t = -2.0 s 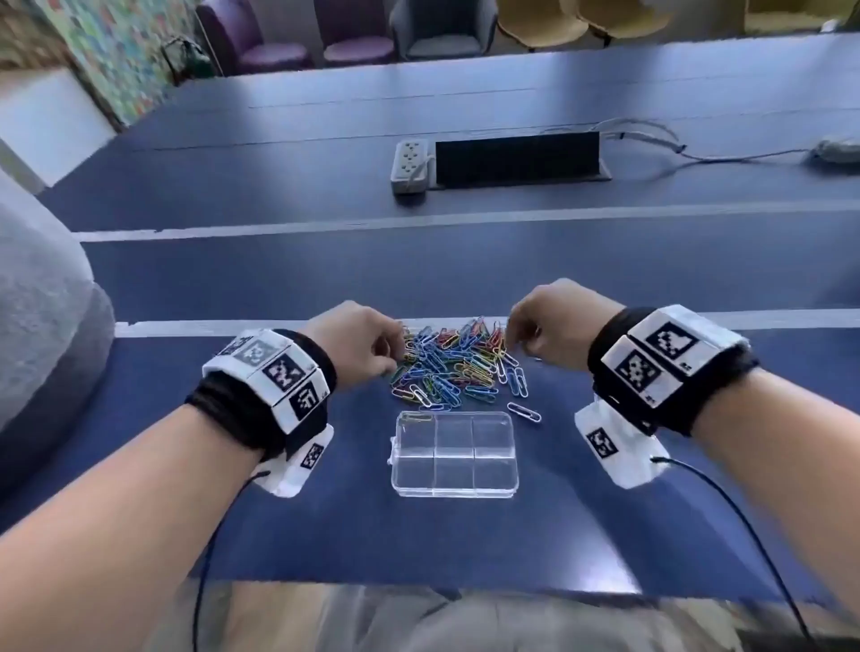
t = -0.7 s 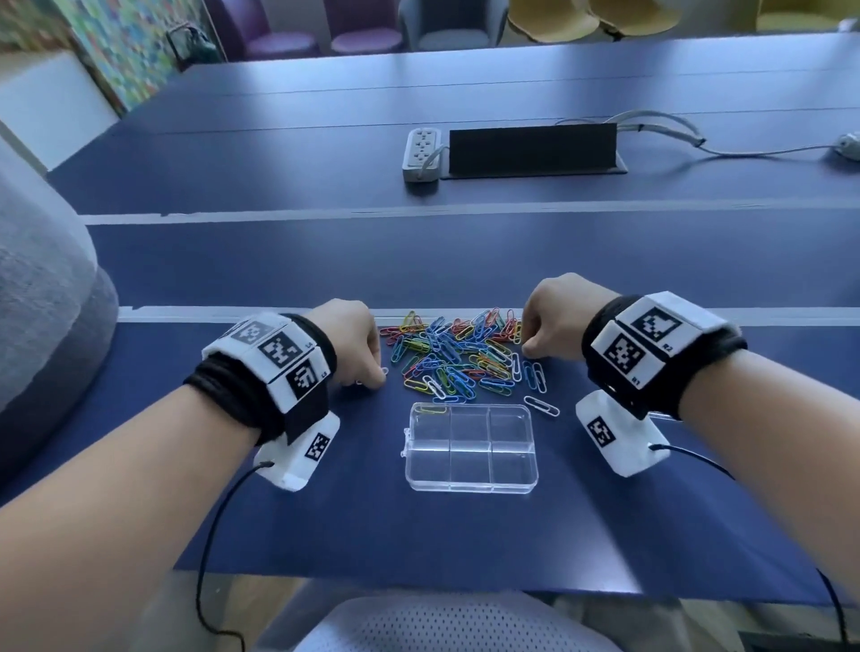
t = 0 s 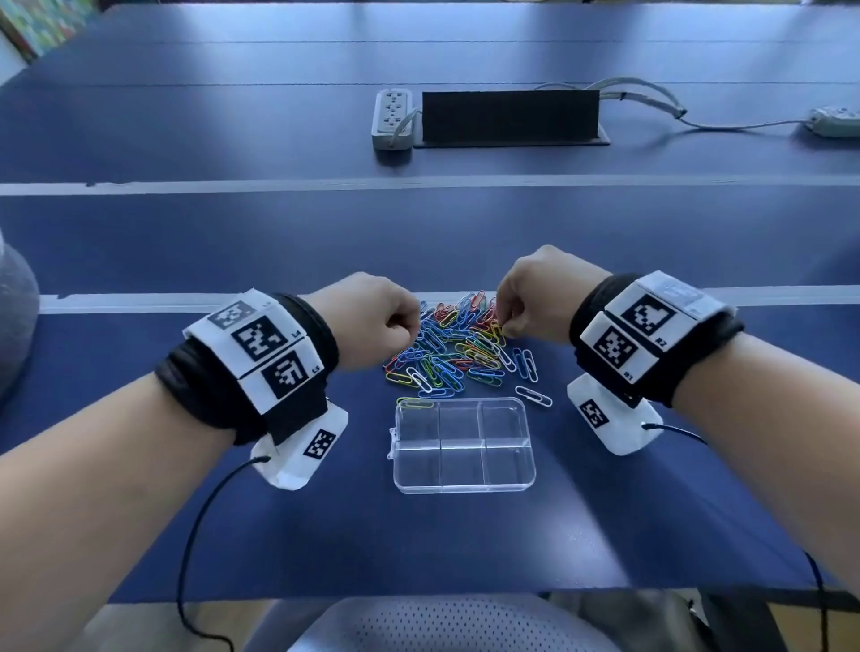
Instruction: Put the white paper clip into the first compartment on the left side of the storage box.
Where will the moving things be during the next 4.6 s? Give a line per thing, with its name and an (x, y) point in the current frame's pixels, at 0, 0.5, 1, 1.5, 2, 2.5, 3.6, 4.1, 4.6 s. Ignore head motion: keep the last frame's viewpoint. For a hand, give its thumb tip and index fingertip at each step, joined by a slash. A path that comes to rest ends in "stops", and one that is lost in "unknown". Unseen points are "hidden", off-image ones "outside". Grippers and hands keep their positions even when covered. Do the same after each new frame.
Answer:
bunch of white paper clips: hidden hidden hidden hidden hidden hidden hidden (409, 379) (420, 422)
left hand: (396, 327)/(410, 343) (421, 376)/(426, 376) (424, 371)/(416, 365) (367, 302)/(389, 305) (437, 308)/(431, 307) (424, 301)/(435, 290) (437, 303)/(421, 294) (399, 385)/(394, 393) (417, 399)/(441, 405)
right hand: (502, 327)/(498, 327) (515, 326)/(514, 325) (511, 332)/(515, 332) (507, 337)/(519, 334) (543, 322)/(523, 343) (525, 368)/(519, 349) (533, 340)/(506, 344) (424, 402)/(408, 376) (463, 382)/(442, 359)

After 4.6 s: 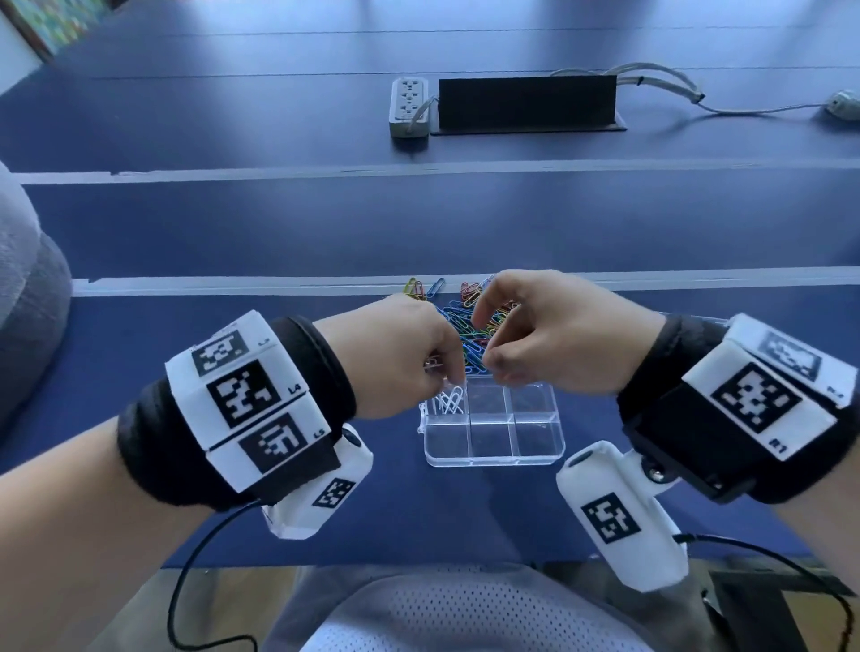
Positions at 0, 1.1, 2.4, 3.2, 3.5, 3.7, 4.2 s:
left hand: (448, 373)/(470, 380) (406, 298)/(415, 288) (425, 284)/(411, 281) (424, 271)/(412, 281) (428, 270)/(430, 262) (407, 272)/(431, 273) (479, 301)/(475, 299)
right hand: (493, 356)/(473, 332) (490, 286)/(468, 290) (479, 271)/(469, 277) (476, 290)/(475, 288) (476, 292)/(474, 291) (489, 257)/(482, 267) (491, 311)/(493, 308)

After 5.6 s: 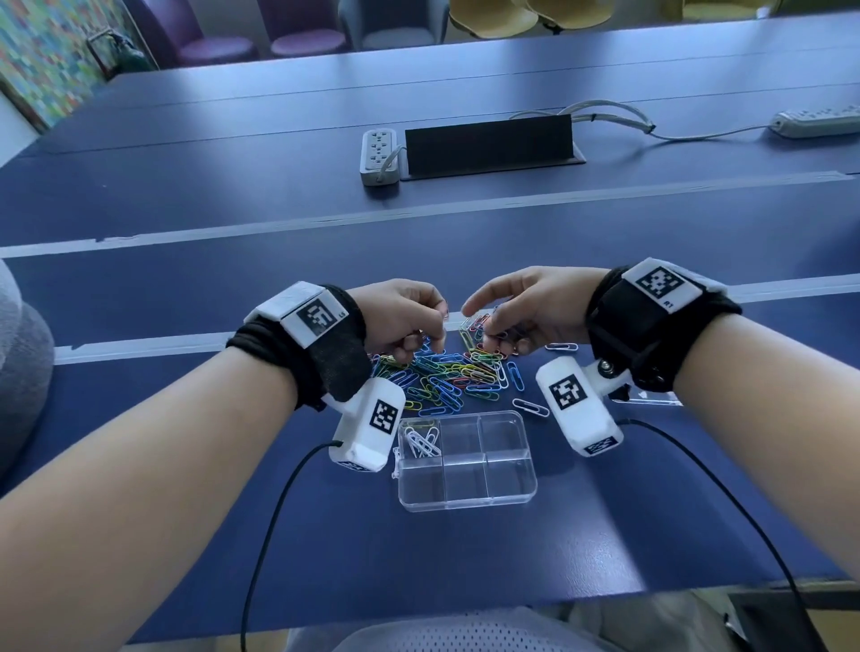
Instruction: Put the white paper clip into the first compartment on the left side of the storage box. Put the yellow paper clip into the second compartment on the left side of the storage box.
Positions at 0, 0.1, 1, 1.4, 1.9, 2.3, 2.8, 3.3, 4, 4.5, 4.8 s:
left hand: (435, 337)/(438, 321) (429, 337)/(437, 324) (456, 351)/(457, 352) (479, 404)/(504, 422) (455, 404)/(482, 405) (384, 356)/(389, 355) (402, 335)/(414, 336) (405, 350)/(415, 341) (407, 335)/(424, 328) (381, 307)/(390, 308) (393, 363)/(397, 360)
right hand: (487, 332)/(468, 322) (496, 331)/(467, 328) (544, 375)/(495, 385) (516, 405)/(483, 416) (528, 393)/(496, 398) (530, 404)/(528, 396) (524, 379)/(505, 382) (487, 366)/(507, 367) (517, 363)/(519, 363) (490, 290)/(491, 286) (464, 318)/(451, 311)

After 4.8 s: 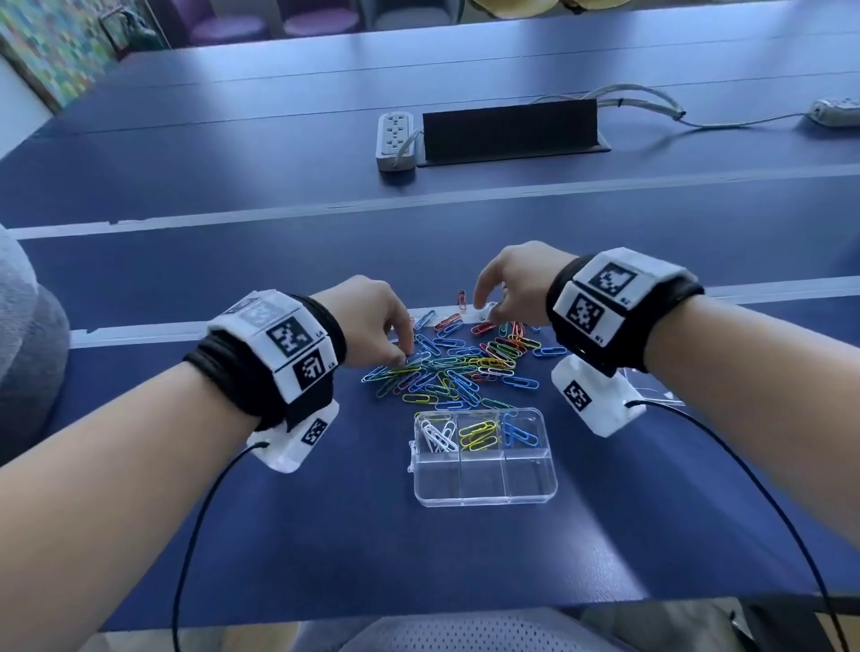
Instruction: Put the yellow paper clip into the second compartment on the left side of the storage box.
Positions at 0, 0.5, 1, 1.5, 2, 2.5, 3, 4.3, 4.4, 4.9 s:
left hand: (409, 355)/(414, 353) (423, 348)/(419, 357) (414, 324)/(405, 329) (420, 345)/(413, 345) (421, 353)/(412, 352) (409, 353)/(404, 357) (418, 358)/(413, 358) (454, 433)/(470, 429) (465, 440)/(477, 424) (486, 361)/(493, 362)
right hand: (483, 311)/(468, 303) (488, 304)/(490, 309) (491, 305)/(495, 311) (495, 323)/(498, 324) (491, 325)/(515, 326) (482, 332)/(450, 344) (472, 347)/(446, 357) (552, 352)/(523, 359) (544, 353)/(516, 359) (505, 353)/(484, 348)

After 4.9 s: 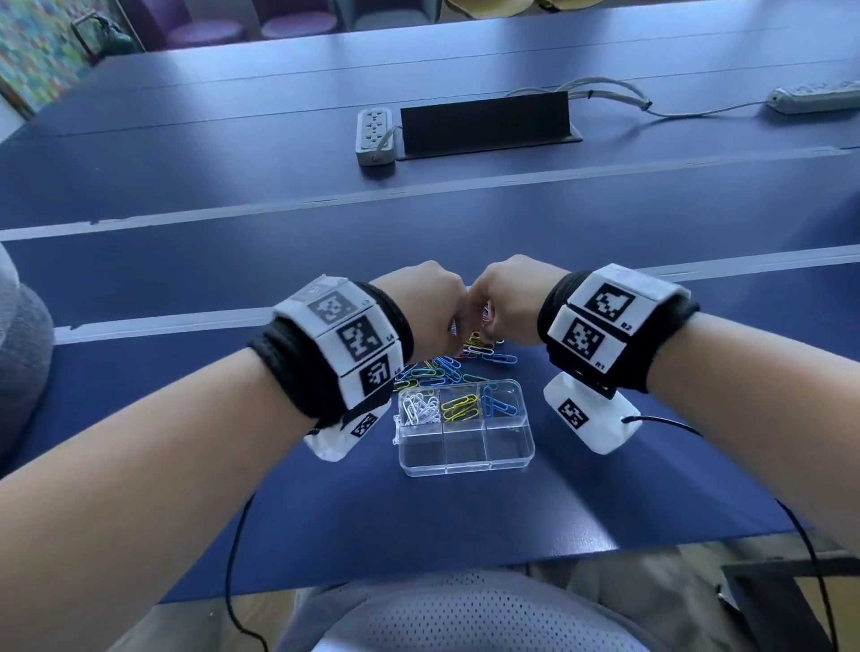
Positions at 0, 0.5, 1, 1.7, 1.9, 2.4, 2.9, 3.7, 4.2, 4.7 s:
left hand: (465, 337)/(472, 339) (471, 335)/(469, 347) (449, 325)/(458, 322) (445, 282)/(451, 285) (442, 281)/(440, 291) (421, 305)/(418, 298) (421, 383)/(434, 382) (418, 404)/(416, 380) (436, 410)/(436, 407) (403, 382)/(401, 376)
right hand: (484, 331)/(464, 328) (494, 335)/(492, 340) (500, 319)/(494, 325) (552, 321)/(554, 322) (553, 319)/(552, 324) (531, 307)/(533, 311) (461, 383)/(453, 396) (428, 390)/(402, 375) (483, 322)/(458, 317) (465, 337)/(468, 329)

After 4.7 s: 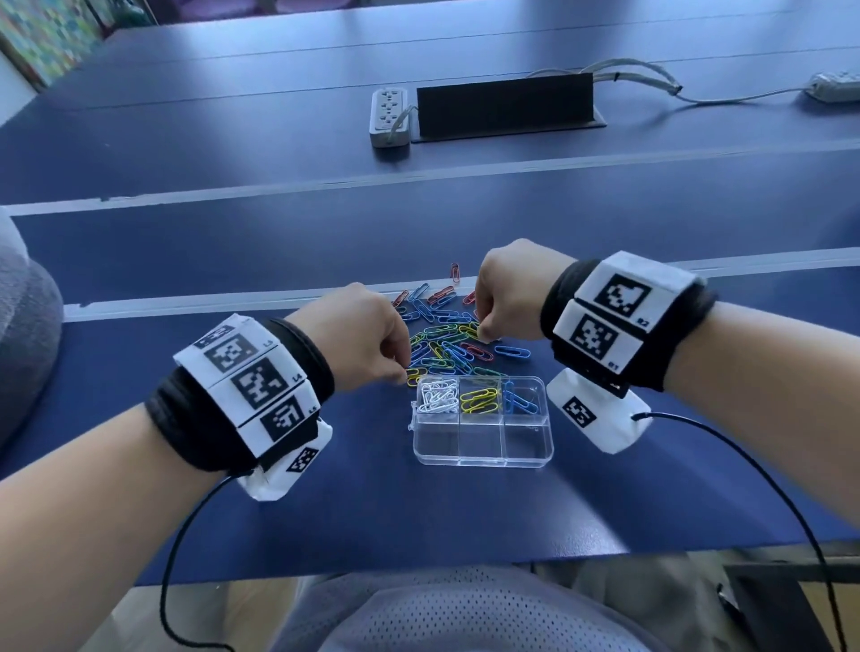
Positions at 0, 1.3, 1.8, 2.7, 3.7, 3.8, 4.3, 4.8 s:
left hand: (412, 372)/(411, 366) (405, 361)/(412, 359) (405, 348)/(415, 365) (415, 382)/(416, 384) (423, 369)/(416, 366) (422, 370)/(415, 368) (418, 330)/(409, 338) (439, 334)/(432, 347)
right hand: (477, 329)/(481, 321) (481, 321)/(479, 321) (476, 324)/(478, 337) (517, 315)/(491, 334) (478, 317)/(463, 320) (492, 323)/(466, 333) (467, 317)/(463, 325) (469, 323)/(477, 318)

